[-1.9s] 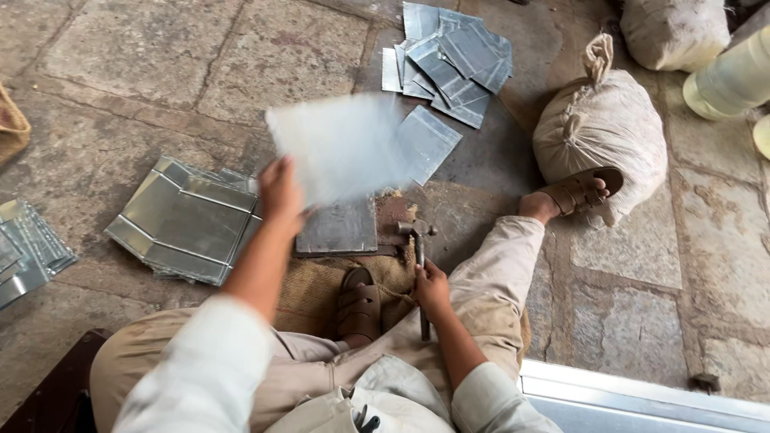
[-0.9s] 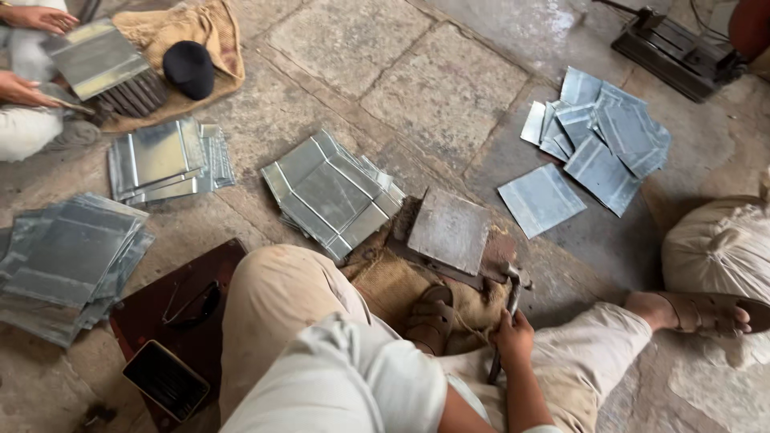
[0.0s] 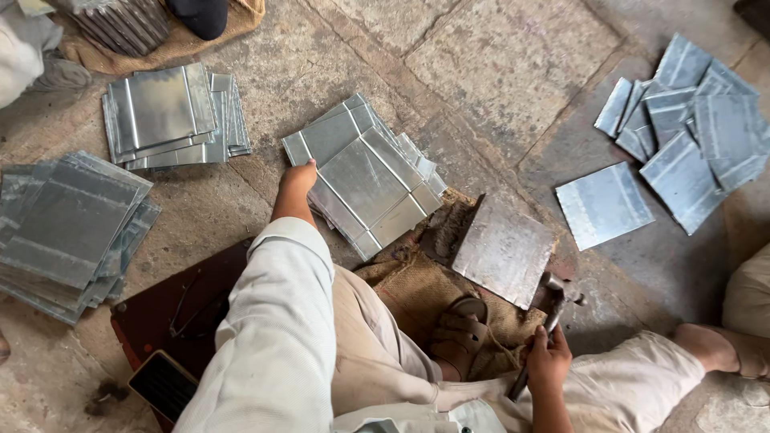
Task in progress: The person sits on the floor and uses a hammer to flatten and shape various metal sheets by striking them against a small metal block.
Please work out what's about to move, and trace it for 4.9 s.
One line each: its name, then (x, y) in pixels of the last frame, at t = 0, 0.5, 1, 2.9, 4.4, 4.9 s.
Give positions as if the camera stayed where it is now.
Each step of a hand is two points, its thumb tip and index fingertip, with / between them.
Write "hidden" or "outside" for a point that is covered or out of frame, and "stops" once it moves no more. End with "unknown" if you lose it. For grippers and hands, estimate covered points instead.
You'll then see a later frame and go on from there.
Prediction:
ball-peen hammer: (551, 320) (550, 325) (542, 314) (722, 361) outside (723, 341)
ridged metal sheet: (374, 194) (376, 185) (383, 148) (471, 225) (473, 218) (473, 218)
left hand: (316, 155)/(303, 171) (317, 159)/(306, 176) (338, 123)/(326, 117) (440, 216)/(406, 202) (443, 212)/(411, 195) (441, 213)/(410, 193)
right hand: (540, 327)/(539, 319) (554, 331)/(553, 330) (521, 328)/(517, 331) (629, 368)/(636, 375) outside/(633, 401) (613, 370)/(591, 357)

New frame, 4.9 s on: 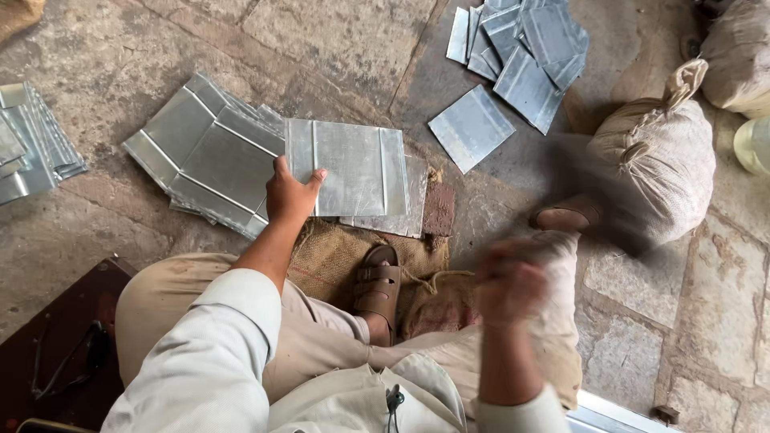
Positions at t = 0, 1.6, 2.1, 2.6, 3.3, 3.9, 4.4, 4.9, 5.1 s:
ball-peen hammer: (571, 216) (413, 249) (573, 333) (660, 322) (653, 289) (663, 252) (528, 187) (417, 223) (569, 182)
right hand: (501, 270)/(483, 266) (428, 267)/(422, 273) (491, 276)/(476, 266) (524, 289)/(516, 270) (530, 286)/(517, 270) (612, 277)/(577, 245) (503, 208)/(487, 210) (427, 229)/(418, 245) (561, 229)/(541, 226)

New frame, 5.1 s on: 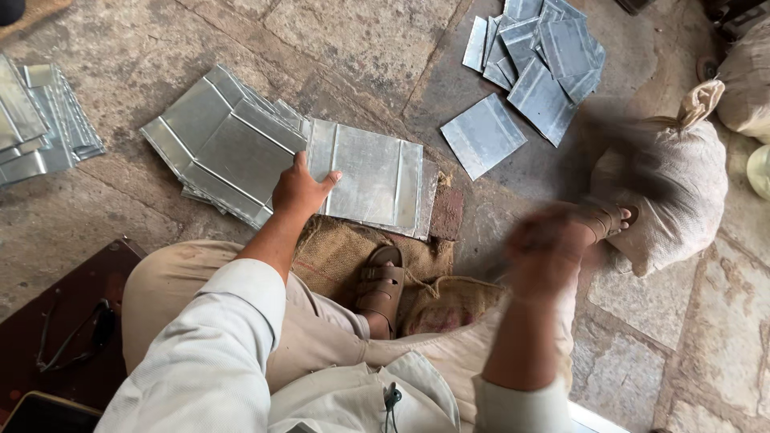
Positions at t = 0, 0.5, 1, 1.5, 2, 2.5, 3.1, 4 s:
ball-peen hammer: (584, 192) (456, 215) (420, 232) (593, 342) (664, 277) (494, 196) (464, 203) (663, 325)
ridged metal sheet: (363, 174) (363, 178) (363, 179) (366, 181) (365, 184) (362, 185) (364, 181) (367, 192)
right hand: (573, 238)/(553, 234) (460, 227)/(443, 246) (421, 245)/(419, 255) (502, 263)/(484, 255) (594, 278)/(568, 251) (501, 222)/(478, 243) (459, 225)/(451, 238) (603, 303)/(592, 272)

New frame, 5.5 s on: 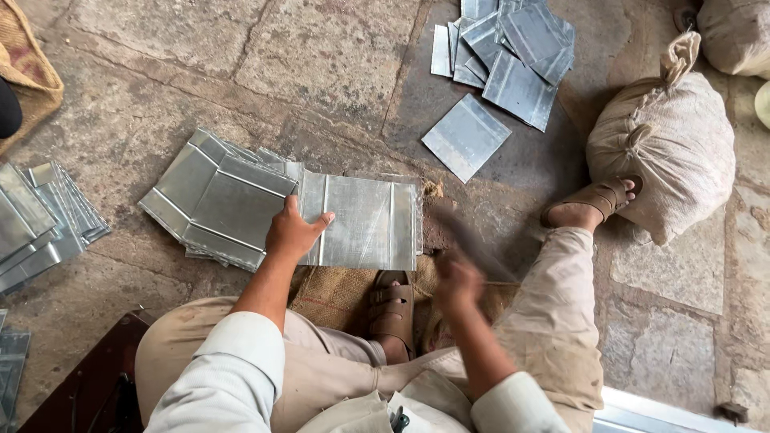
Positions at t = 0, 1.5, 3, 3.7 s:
ball-peen hammer: (460, 247) (454, 203) (597, 212) (583, 245)
left hand: (333, 218)/(293, 198) (333, 221)/(292, 197) (331, 219)/(297, 184) (334, 218)/(301, 182)
right hand: (452, 266)/(443, 265) (462, 227)/(453, 241) (551, 244)/(524, 232) (524, 260)/(505, 238)

